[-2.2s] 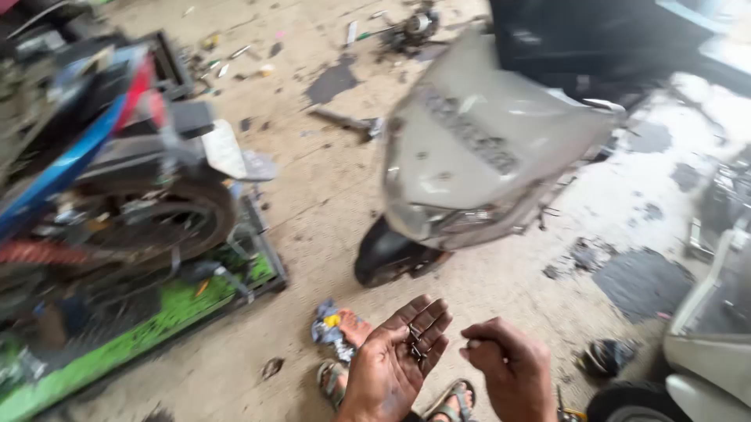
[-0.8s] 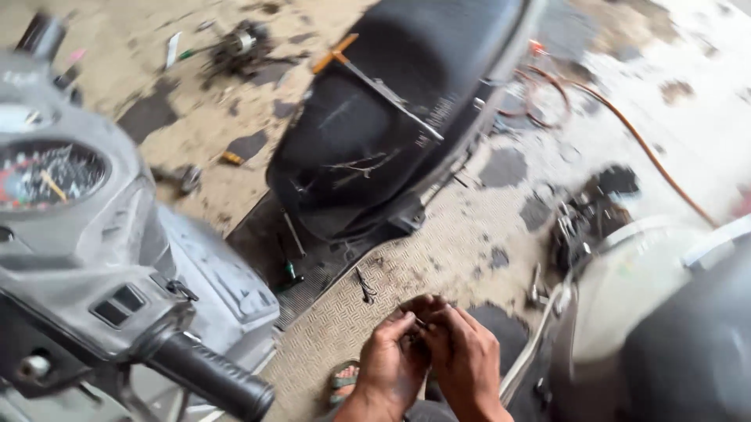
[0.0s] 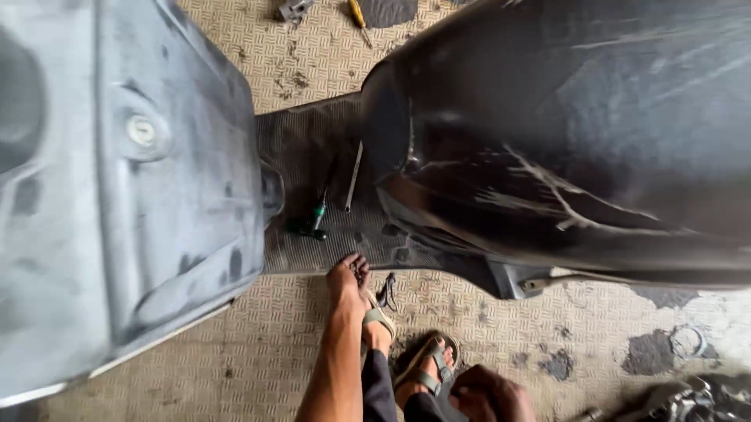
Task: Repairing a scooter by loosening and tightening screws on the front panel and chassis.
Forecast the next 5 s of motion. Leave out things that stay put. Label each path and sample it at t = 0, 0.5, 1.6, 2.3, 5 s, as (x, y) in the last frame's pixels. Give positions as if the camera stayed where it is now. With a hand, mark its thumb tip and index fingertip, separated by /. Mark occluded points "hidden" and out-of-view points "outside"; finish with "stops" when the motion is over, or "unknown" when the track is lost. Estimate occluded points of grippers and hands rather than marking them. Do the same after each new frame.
green T-handle screwdriver: (318, 216) (318, 216) (318, 216) (318, 216) (348, 266)
handful of small screws and bolts: (357, 271) (372, 206) (360, 203) stops
left hand: (347, 259)/(356, 255) (361, 211)/(363, 200) (366, 213)/(359, 206) (362, 216)/(359, 214) (364, 269)/(360, 279)
right hand: (460, 394)/(461, 389) (444, 326)/(436, 329) (440, 320)/(432, 314) (448, 333)/(434, 323) (456, 373)/(458, 349)

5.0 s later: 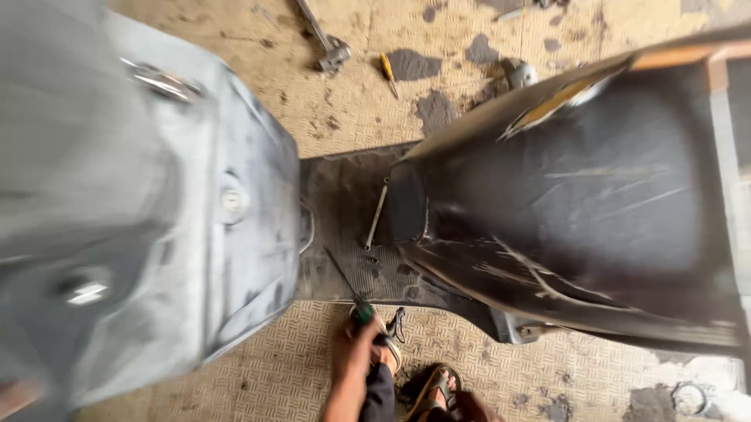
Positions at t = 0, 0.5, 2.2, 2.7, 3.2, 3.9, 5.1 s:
green T-handle screwdriver: (361, 309) outside outside (532, 356) (476, 301) (348, 324) (342, 255)
left hand: (377, 318)/(372, 324) outside outside outside outside unknown
right hand: (453, 421)/(457, 398) outside outside unknown

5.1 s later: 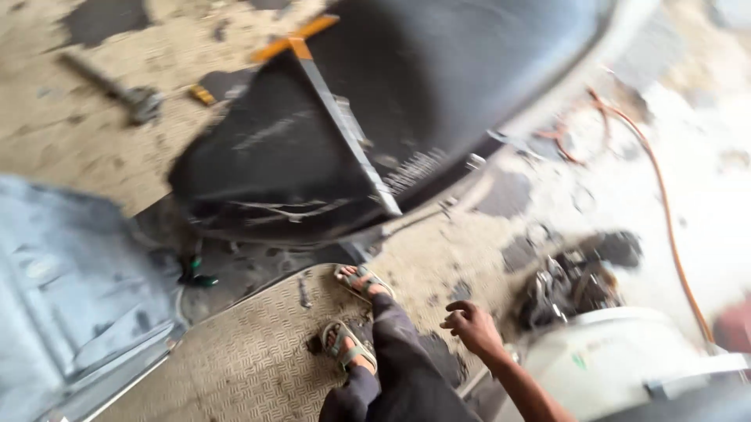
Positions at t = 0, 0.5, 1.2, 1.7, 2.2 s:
right hand: (451, 316)/(445, 313) outside (536, 276)/(520, 264) (451, 389)/(420, 375) outside

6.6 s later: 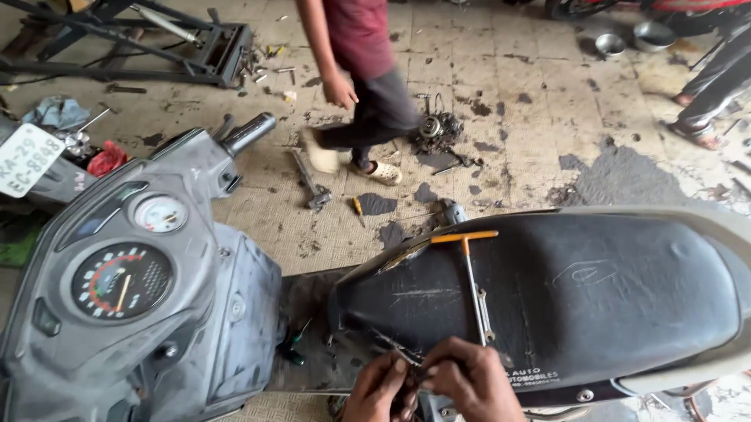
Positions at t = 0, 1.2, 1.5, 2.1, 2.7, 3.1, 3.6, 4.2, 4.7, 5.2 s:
small screw with washer: (417, 373) (427, 363) (431, 370) (430, 388) (430, 392) (435, 402) (424, 399) (421, 418) outside outside
right hand: (444, 367)/(425, 367) (463, 363)/(448, 362) (449, 369)/(444, 368) (442, 385)/(438, 382) (438, 389)/(437, 386) (447, 394)/(442, 391) (438, 395)/(433, 393) (434, 400)/(426, 402) outside/(421, 420) outside

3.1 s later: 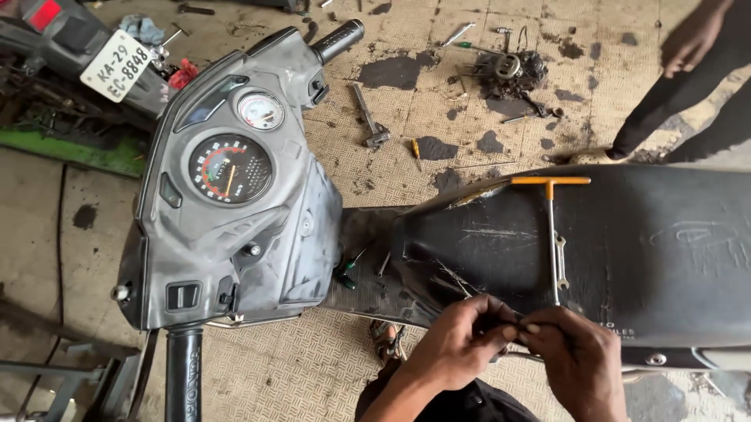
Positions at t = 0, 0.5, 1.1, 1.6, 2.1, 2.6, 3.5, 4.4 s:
small screw with washer: (519, 329) (506, 325) (495, 343) (480, 361) (465, 381) (451, 417) (444, 419) hidden
left hand: (513, 337)/(509, 332) (503, 333)/(500, 329) (491, 355)/(487, 345) (483, 345)/(490, 341) (452, 377)/(454, 365) (432, 406)/(439, 395) outside/(438, 412) (436, 352)/(441, 356)
right hand: (531, 325)/(526, 322) (520, 325)/(514, 323) (510, 330)/(501, 331) (513, 348)/(501, 343) (498, 384)/(480, 378) (481, 418)/(468, 414) (476, 405)/(458, 400) (503, 418)/outside

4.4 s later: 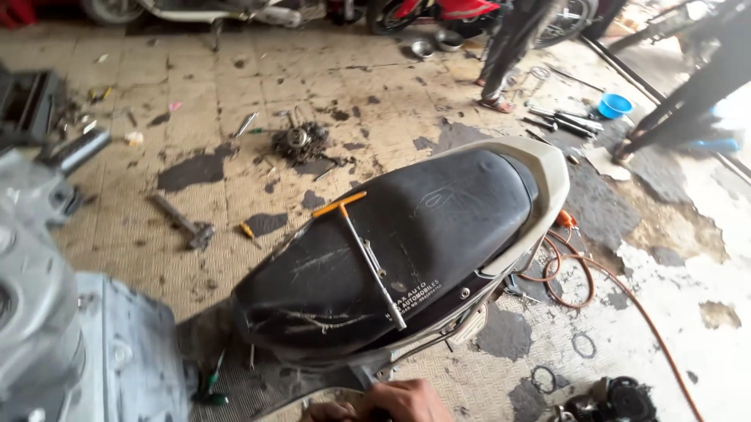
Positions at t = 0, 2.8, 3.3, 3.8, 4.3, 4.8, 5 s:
green T-handle screwdriver: (212, 380) (210, 369) (221, 362) (238, 351) (269, 329) (236, 334) (209, 327)
small screw with washer: hidden hidden hidden (97, 381) (52, 368) (37, 364) outside
right hand: (362, 411)/(372, 413) (208, 400)/(207, 383) unknown

